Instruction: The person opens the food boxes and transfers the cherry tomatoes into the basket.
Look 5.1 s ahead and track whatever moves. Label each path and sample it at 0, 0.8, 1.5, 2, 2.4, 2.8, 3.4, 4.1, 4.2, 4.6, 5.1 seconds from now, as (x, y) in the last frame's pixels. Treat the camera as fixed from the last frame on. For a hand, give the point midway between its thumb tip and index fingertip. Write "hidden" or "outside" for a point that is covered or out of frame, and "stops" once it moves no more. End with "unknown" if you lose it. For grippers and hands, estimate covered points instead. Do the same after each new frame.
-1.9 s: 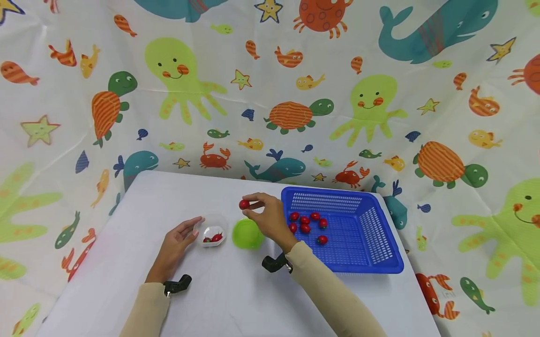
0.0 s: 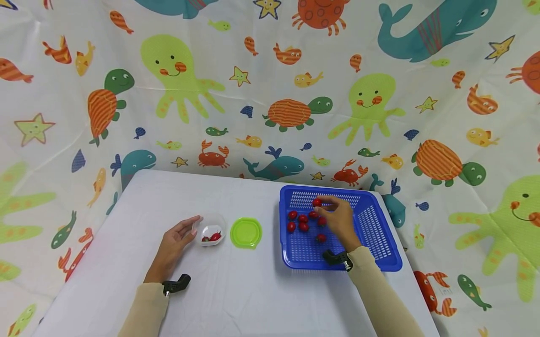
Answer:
red cherry tomato: (316, 202) (325, 208) (324, 212) stops
right hand: (312, 204) (321, 209) (319, 215) (323, 213) (315, 201) (291, 198) (254, 207) (221, 220) (217, 223) (205, 229) (200, 227)

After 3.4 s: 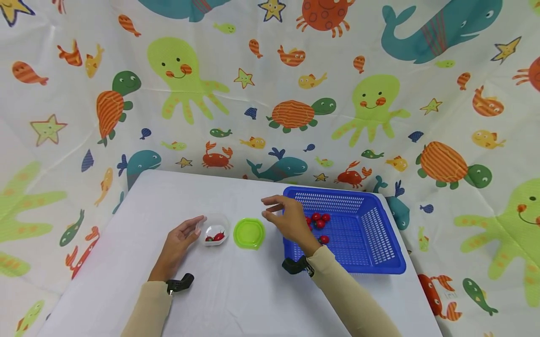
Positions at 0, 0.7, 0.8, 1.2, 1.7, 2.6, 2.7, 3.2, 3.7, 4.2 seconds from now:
red cherry tomato: (219, 236) (219, 236) (219, 236) (219, 236) (215, 234) (216, 231) (213, 233) (207, 230) (209, 226) (217, 220)
right hand: (257, 207) (225, 220) (220, 223) (208, 229) (204, 227) (206, 229) (205, 232) (199, 231) (199, 228) (207, 221)

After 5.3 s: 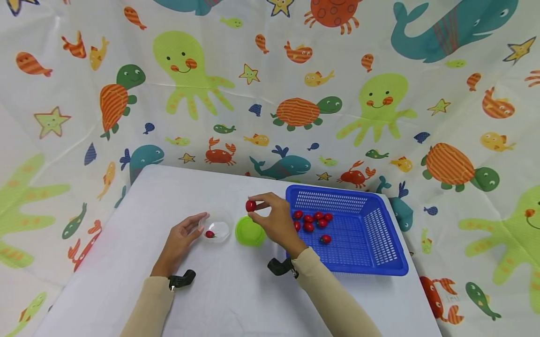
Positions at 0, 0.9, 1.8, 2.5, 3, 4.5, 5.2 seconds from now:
red cherry tomato: (251, 206) (297, 202) (322, 211) (335, 213) stops
right hand: (244, 206) (290, 202) (318, 212) (331, 214) (332, 216) (325, 197) (291, 196)

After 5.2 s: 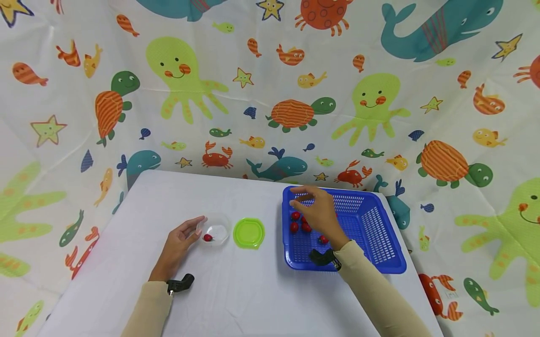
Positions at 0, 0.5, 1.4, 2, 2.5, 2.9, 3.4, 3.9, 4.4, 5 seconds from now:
red cherry tomato with green stem: (208, 238) (208, 238) (208, 238) (208, 238) (208, 238) (206, 237) (203, 232) (204, 232) (205, 229) (213, 221)
right hand: (287, 197) (264, 203) (222, 218) (207, 228) (201, 234) (200, 235) (196, 235) (194, 236) (197, 230) (207, 222)

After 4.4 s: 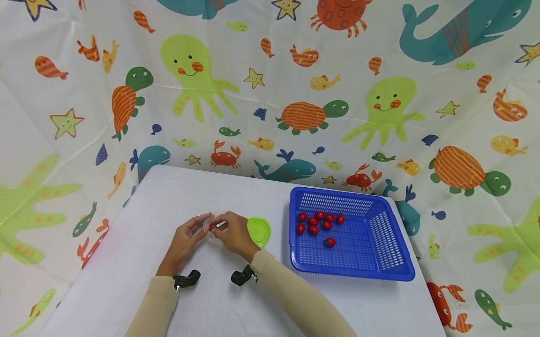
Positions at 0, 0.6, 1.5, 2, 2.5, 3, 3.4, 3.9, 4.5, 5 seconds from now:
red cherry tomato with green stem: (213, 227) (221, 219) (244, 211) (259, 203) (280, 200) (300, 201) (314, 203) (329, 207) (337, 215) (338, 220)
right hand: (205, 228) (215, 220) (238, 210) (256, 203) (276, 200) (297, 201) (312, 204) (327, 207) (336, 214) (336, 222)

